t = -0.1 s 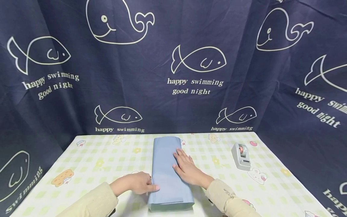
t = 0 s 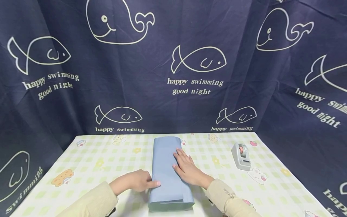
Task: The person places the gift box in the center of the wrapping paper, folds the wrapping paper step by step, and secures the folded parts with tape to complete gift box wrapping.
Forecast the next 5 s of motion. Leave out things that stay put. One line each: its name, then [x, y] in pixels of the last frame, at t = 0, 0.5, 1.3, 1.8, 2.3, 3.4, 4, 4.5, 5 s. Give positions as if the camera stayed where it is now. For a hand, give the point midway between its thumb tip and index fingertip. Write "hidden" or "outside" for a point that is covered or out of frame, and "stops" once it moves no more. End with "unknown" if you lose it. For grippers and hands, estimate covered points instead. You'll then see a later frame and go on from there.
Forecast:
left hand: [156, 188] [160, 162] [165, 161] [165, 161] unknown
right hand: [177, 160] [178, 159] [179, 157] [188, 150] [219, 146] [251, 155] [252, 156] stops

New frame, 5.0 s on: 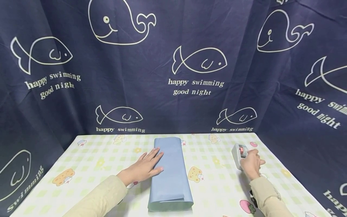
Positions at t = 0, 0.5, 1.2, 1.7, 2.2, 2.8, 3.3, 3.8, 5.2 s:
piece of clear tape: hidden hidden hidden [245, 156] [246, 158] [246, 162] [245, 162] [245, 163] [190, 155]
right hand: [252, 158] [254, 157] [255, 158] [256, 160] [256, 162] [256, 165] [254, 164] [255, 164] [199, 152]

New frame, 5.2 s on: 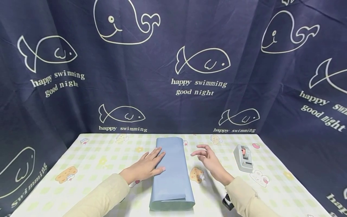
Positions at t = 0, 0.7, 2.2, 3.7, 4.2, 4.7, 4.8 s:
piece of clear tape: [192, 156] [181, 159] [182, 160] hidden hidden hidden hidden
right hand: [201, 152] [190, 155] [187, 152] [181, 166] [181, 169] stops

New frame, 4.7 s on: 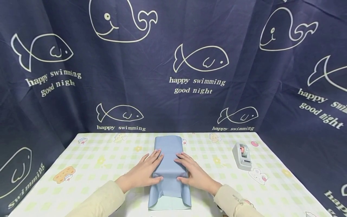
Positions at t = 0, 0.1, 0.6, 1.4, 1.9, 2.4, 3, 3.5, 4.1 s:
gift box in blue wrapping paper: [170, 171] [170, 171] [170, 171] [170, 163] stops
left hand: [166, 167] [166, 167] [166, 167] [166, 159] stops
right hand: [179, 170] [179, 169] [179, 168] [180, 161] [179, 161] [179, 162] [179, 161] [182, 161] [187, 169]

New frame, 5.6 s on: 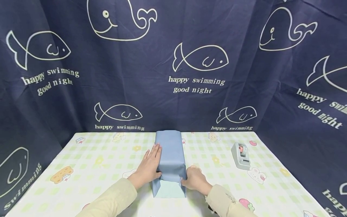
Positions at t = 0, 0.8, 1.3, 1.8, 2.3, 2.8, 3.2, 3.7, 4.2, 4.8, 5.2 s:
right hand: [188, 182] [187, 182] [189, 171] [189, 171] [189, 160] [184, 161] [181, 161] [182, 161] [182, 161] [181, 163] [179, 161]

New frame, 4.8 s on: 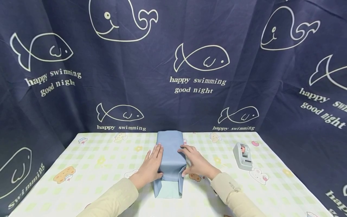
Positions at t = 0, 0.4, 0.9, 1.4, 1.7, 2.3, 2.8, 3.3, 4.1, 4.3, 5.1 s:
right hand: [182, 163] [180, 162] [180, 161] [180, 163] [180, 163] [180, 162] [181, 162] [183, 162] [189, 173] [188, 175] [187, 176]

